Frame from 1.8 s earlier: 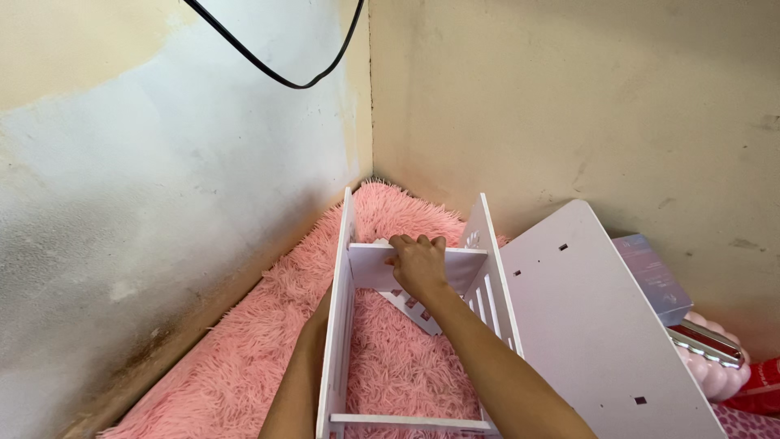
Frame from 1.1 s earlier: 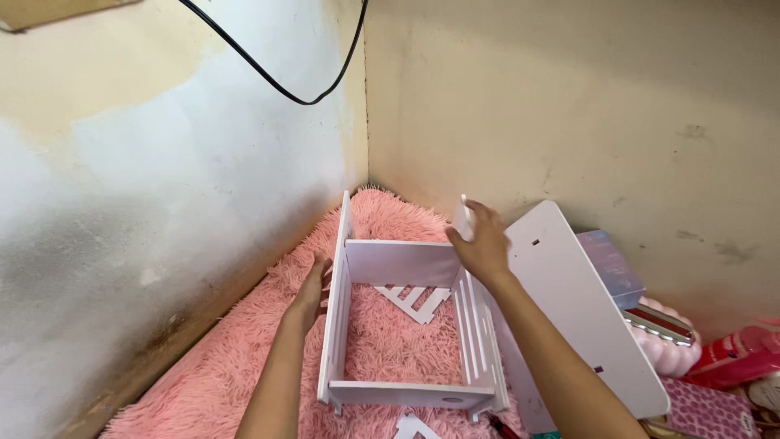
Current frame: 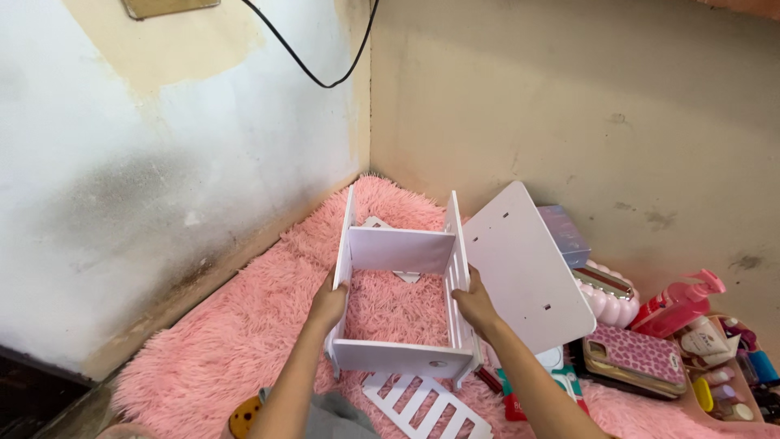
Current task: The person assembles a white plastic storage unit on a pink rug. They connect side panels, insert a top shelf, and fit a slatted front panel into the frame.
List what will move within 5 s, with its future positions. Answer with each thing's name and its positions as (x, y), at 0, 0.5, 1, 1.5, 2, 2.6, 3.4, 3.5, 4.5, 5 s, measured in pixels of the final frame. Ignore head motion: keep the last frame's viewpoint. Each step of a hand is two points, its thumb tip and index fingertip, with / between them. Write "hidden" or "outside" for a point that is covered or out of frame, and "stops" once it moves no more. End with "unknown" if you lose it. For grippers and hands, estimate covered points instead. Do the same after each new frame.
white slatted panel: (427, 409) (427, 409) (420, 404) (422, 402) (418, 411) (412, 333) (412, 283) (421, 281) (408, 298) (407, 297)
left hand: (347, 281)/(340, 262) (395, 300)/(394, 276) outside/(475, 413) outside/(454, 402) outside/(456, 417) (401, 341)/(414, 328) (372, 289)/(386, 291) (356, 289)/(357, 291) (329, 301)/(334, 288) (330, 301)/(336, 287)
right hand: (453, 293)/(463, 264) (481, 324)/(472, 327) (473, 416)/(478, 405) (478, 413)/(470, 402) (480, 430)/outside (484, 347)/(466, 364) (418, 338)/(417, 251) (427, 332)/(421, 252) (418, 347)/(404, 270) (417, 344)/(399, 272)

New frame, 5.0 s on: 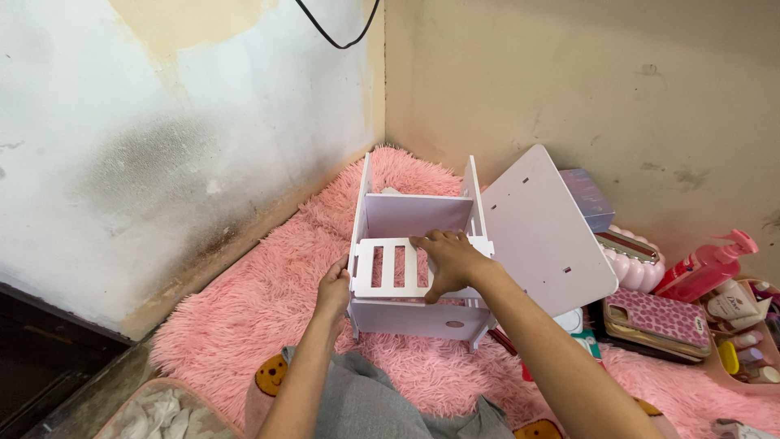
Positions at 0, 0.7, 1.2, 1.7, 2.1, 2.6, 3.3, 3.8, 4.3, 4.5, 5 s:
left hand: (346, 268)/(351, 255) (347, 268)/(353, 256) (382, 315)/(357, 254) (380, 304)/(354, 250) (386, 306)/(355, 250) (384, 291)/(346, 240) (391, 275)/(368, 243) (391, 271)/(335, 232) (488, 242)/(465, 225) (488, 251)/(474, 235) (479, 254)/(470, 238)
right hand: (432, 307)/(414, 238) (434, 305)/(415, 242) (418, 308)/(414, 240) (413, 306)/(408, 243) (412, 304)/(404, 241) (412, 305)/(402, 242) (413, 308)/(401, 246) (411, 302)/(412, 241) (475, 301)/(491, 257) (482, 317)/(489, 257) (485, 314)/(490, 258)

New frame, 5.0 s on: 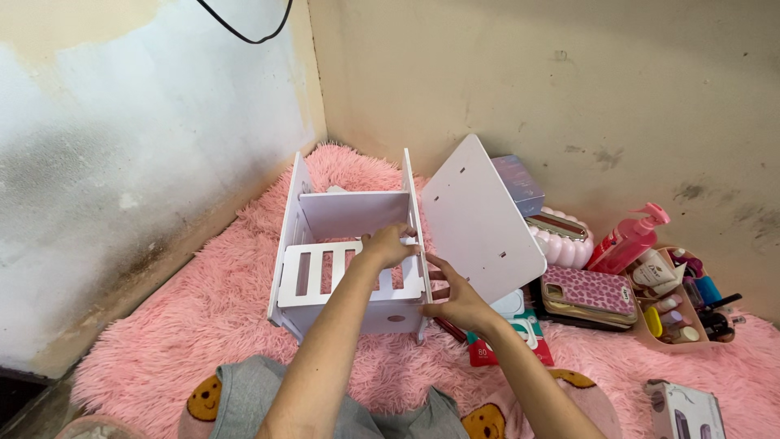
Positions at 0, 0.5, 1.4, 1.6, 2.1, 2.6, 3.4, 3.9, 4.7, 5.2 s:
left hand: (420, 251)/(412, 236) (415, 245)/(409, 240) (412, 248)/(407, 241) (411, 251)/(405, 244) (409, 247)/(404, 244) (410, 242)/(396, 231) (410, 281)/(389, 289) (407, 283)/(383, 282) (423, 286)/(388, 273) (433, 292)/(387, 281)
right hand: (422, 313)/(427, 255) (423, 314)/(427, 268) (419, 314)/(427, 284) (418, 315)/(425, 288) (419, 315)/(427, 295) (418, 318)/(430, 293) (413, 314)/(420, 295) (414, 314)/(422, 297) (410, 319)/(422, 310) (409, 321)/(420, 315)

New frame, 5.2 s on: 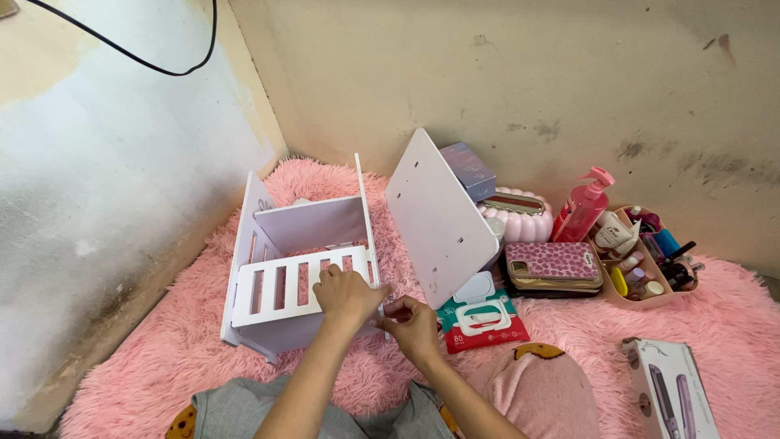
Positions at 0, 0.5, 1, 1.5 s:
left hand: (393, 290)/(348, 286) (390, 312)/(351, 299) (391, 311)/(352, 301) (357, 321)/(351, 301)

